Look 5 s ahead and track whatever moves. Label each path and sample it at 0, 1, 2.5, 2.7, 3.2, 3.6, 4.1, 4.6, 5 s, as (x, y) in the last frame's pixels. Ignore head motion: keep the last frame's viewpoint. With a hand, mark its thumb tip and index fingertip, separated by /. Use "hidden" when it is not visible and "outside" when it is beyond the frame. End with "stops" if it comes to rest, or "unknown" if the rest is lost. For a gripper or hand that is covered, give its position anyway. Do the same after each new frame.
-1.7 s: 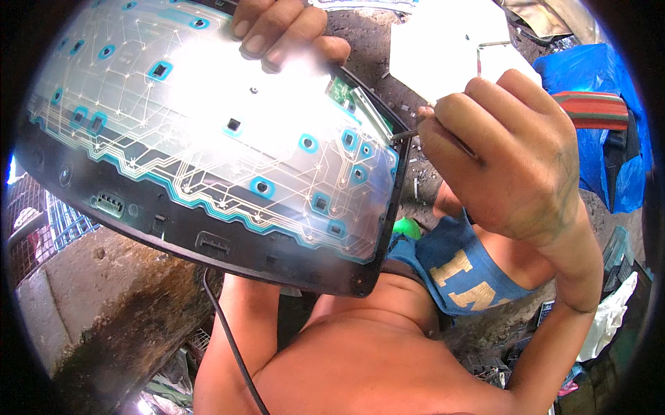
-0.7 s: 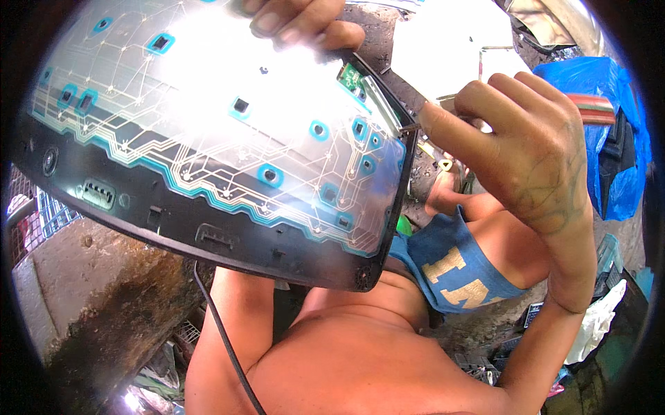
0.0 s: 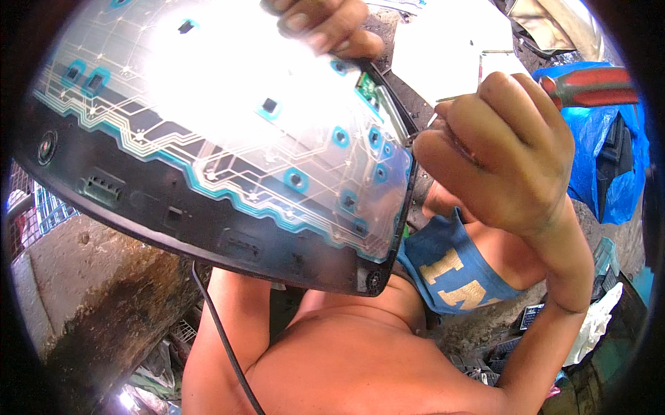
black keyboard base: hidden hidden (200, 118) (208, 111) (274, 53) (448, 59) (455, 77) (451, 71) (449, 69)
clear keyboard circuit membrane: hidden hidden (192, 97) (202, 89) (272, 39) (451, 51) (454, 71) (444, 58) (440, 55)
red-handled screwdriver: (545, 91) (447, 146) (478, 91) (495, 99) (536, 124) (549, 138) (556, 147) (500, 89) (494, 78)
right hand: (454, 150)/(446, 135) (431, 146)/(426, 130) (415, 155)/(450, 93) (426, 146)/(457, 95) (504, 37)/(499, 29) (547, 79)/(540, 81) (535, 86)/(539, 85) (434, 84)/(438, 54) (443, 76)/(440, 49)

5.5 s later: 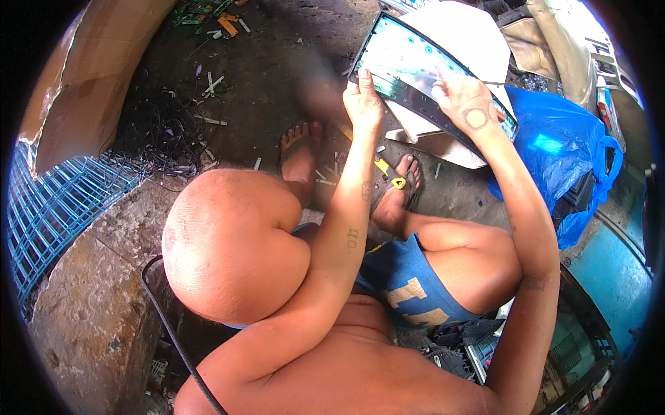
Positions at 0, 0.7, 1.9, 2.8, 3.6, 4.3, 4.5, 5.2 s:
clear keyboard circuit membrane: (428, 67) (513, 79) (605, 173) hidden hidden hidden hidden hidden
red-handled screwdriver: (492, 112) (533, 80) (612, 206) (620, 279) (617, 313) (614, 311) (615, 314) hidden
right hand: (439, 86)/(439, 69) (528, 77)/(544, 58) unknown

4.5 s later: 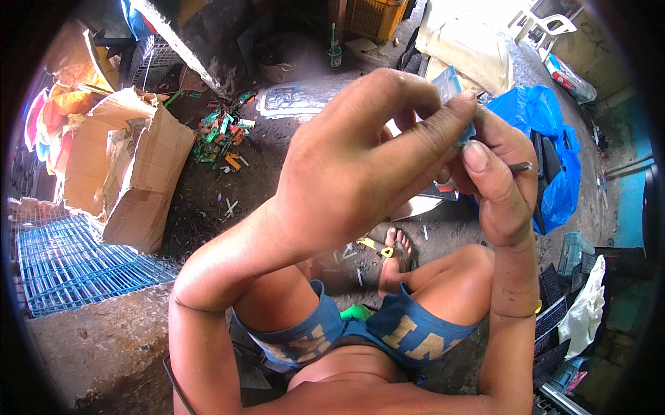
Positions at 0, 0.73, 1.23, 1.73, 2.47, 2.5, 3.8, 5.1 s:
clear keyboard circuit membrane: (449, 88) hidden hidden hidden hidden hidden (453, 101) (458, 174)
red-handled screwdriver: (501, 172) hidden hidden hidden hidden hidden (522, 136) (538, 156)
left hand: (418, 137)/(470, 103) (461, 159)/(473, 120) (435, 144)/(450, 98) (446, 143)/(460, 107) (477, 154)/(465, 125) (477, 152)/(466, 126) (417, 100)/(414, 78) (409, 112)/(445, 123)
right hand: (465, 145)/(423, 107) (523, 136)/(496, 99) (488, 119)/(470, 92) (508, 123)/(490, 92) (523, 134)/(510, 104) (525, 136)/(513, 106) (532, 104)/(504, 96) (507, 129)/(486, 113)

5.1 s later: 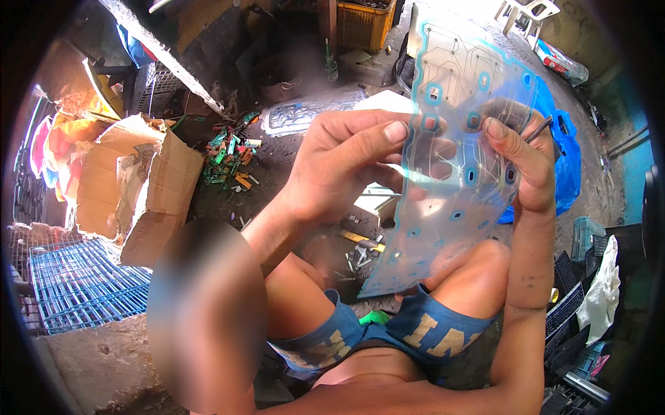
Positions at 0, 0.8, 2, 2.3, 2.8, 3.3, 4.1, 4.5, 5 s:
clear keyboard circuit membrane: (452, 171) (451, 169) (438, 161) (428, 166) (421, 180) (410, 168) (426, 199) (437, 173) (435, 175)
red-handled screwdriver: (525, 143) (519, 144) (499, 146) (493, 149) (484, 166) (510, 155) (493, 123) (517, 119) (521, 122)
left hand: (400, 121)/(435, 126) (395, 123)/(425, 131) (380, 125)/(400, 111) (377, 94)/(396, 85) (379, 103)/(387, 102) (379, 113)/(381, 115) (429, 199)/(441, 192) (396, 177)/(412, 179) (403, 182)/(445, 191)
right hand: (492, 124)/(472, 111) (483, 128)/(463, 118) (457, 131)/(447, 130) (443, 146)/(433, 140) (434, 160)/(424, 155) (462, 130)/(444, 124) (534, 89)/(539, 78) (549, 89)/(552, 84) (556, 92)/(559, 76)

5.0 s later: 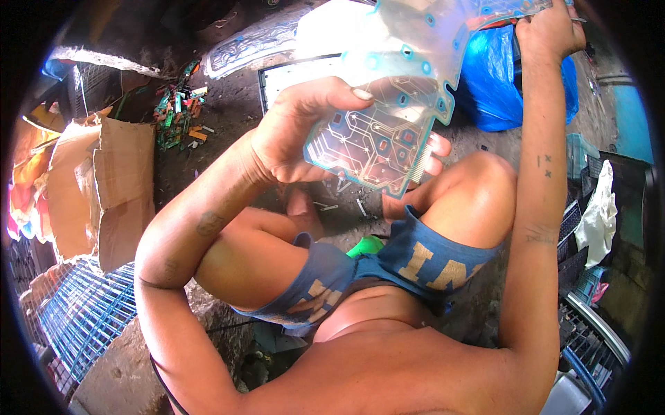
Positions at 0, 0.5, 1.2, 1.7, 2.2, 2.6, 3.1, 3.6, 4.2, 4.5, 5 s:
clear keyboard circuit membrane: (405, 78) (408, 74) (376, 57) (323, 45) (308, 42) (308, 39) (377, 14) (385, 81) (360, 123) (362, 155) (381, 156)
red-handled screwdriver: (509, 21) (502, 26) (505, 47) (507, 85) (493, 78) (483, 90) (514, 31) (494, 47) (465, 44) (491, 66) (517, 43)
left hand: (353, 91)/(421, 97) (335, 94)/(416, 101) (341, 77)/(413, 72) (278, 28)/(371, 13) (263, 23)/outside (255, 13)/outside (390, 41)/outside (378, 36)/(365, 30) (364, 24)/(362, 29) (373, 39)/(373, 57) outside/(372, 33)

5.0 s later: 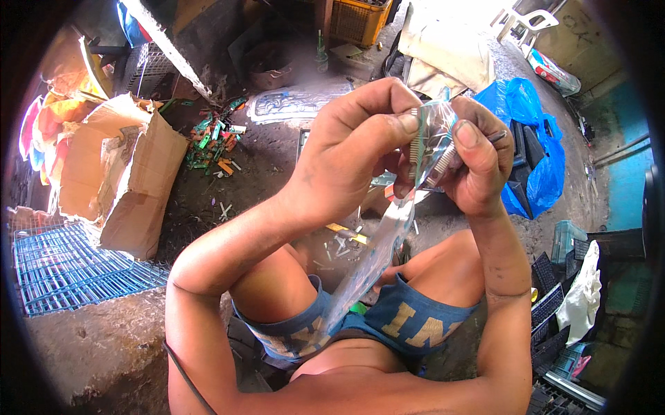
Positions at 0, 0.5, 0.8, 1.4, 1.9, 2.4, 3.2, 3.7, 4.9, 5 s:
clear keyboard circuit membrane: (405, 197) (403, 189) (407, 185) (408, 127) (390, 142) (400, 105) (411, 98) (409, 124) (406, 208) (413, 259)
red-handled screwdriver: (483, 142) (467, 142) (469, 138) (452, 136) (450, 121) (475, 128) (477, 136) (479, 135) (480, 158) (481, 159)
left hand: (411, 115)/(415, 134) (423, 129)/(419, 130) (415, 120)/(415, 131) (424, 167)/(408, 118) (393, 99)/(367, 115) (365, 78)/(369, 110) (381, 96)/(379, 104) (380, 87)/(385, 105) (403, 206)/(396, 203) (404, 247)/(393, 240)
right hand: (455, 117)/(450, 151) (425, 125)/(434, 136) (429, 118)/(437, 131) (415, 126)/(417, 134) (421, 106)/(436, 119) (446, 106)/(451, 126) (450, 104)/(461, 131) (450, 102)/(455, 128) (473, 80)/(457, 60) (481, 78)/(460, 64)

